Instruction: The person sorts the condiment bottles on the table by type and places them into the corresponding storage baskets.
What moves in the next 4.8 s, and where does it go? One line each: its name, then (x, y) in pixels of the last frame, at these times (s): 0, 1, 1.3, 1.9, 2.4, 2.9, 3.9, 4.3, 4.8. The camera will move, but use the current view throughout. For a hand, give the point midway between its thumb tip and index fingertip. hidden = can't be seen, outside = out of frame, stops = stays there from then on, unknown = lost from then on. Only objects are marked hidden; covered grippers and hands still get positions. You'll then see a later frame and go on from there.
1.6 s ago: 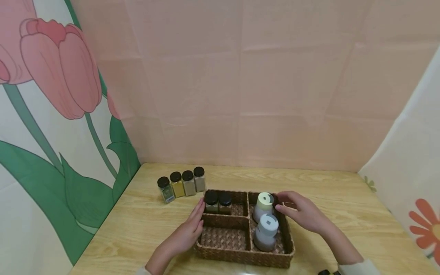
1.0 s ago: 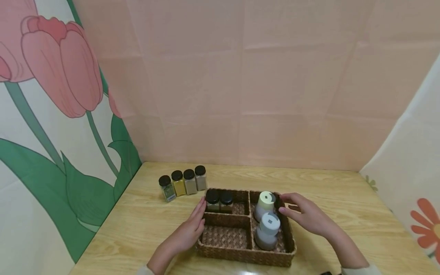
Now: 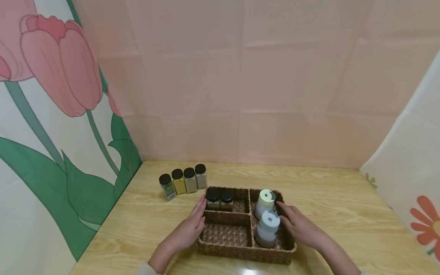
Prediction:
left hand: (218, 206) (217, 205) (214, 203) (195, 189) (187, 185) (180, 181) stops

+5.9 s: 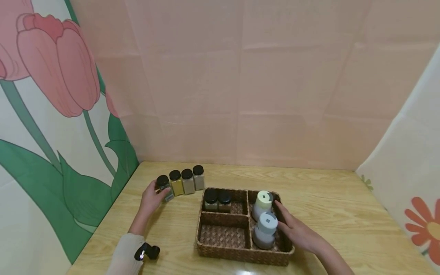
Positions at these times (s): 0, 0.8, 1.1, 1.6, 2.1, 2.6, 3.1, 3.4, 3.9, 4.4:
green herb jar with black lid: (165, 188) (165, 188) (163, 186) (165, 184) (168, 184) (175, 184) (181, 182) (189, 180) (197, 177) (209, 176)
left hand: (176, 184) (176, 184) (175, 181) (177, 179) (180, 180) (189, 179) (195, 177) (203, 175) (211, 172) (224, 171)

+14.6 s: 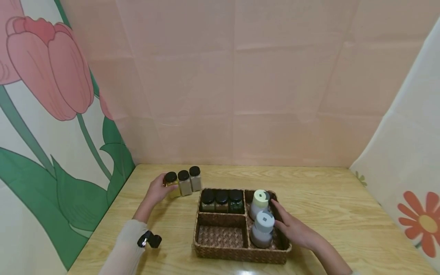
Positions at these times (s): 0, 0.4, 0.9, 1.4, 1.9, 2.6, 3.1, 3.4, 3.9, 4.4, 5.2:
yellow spice jar with black lid: (173, 184) (171, 183) (172, 183) (178, 184) (186, 186) (195, 194) (202, 200) (207, 203) (216, 207) (228, 212) (236, 219)
left hand: (185, 180) (184, 179) (185, 179) (192, 179) (199, 181) (209, 188) (216, 194) (223, 198) (231, 201) (244, 206) (252, 213)

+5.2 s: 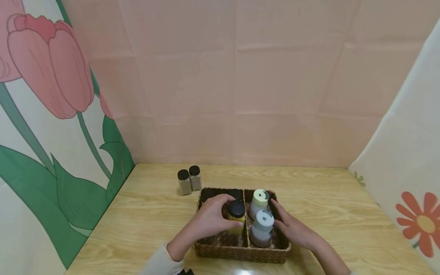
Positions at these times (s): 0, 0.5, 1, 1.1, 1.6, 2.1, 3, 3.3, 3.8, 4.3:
yellow spice jar with black lid: (236, 218) (238, 220) (239, 222) (239, 222) (238, 226) (238, 228) stops
left hand: (252, 212) (254, 216) (255, 217) (255, 218) (255, 224) (254, 228) (254, 229) (255, 225) (240, 202) (225, 194)

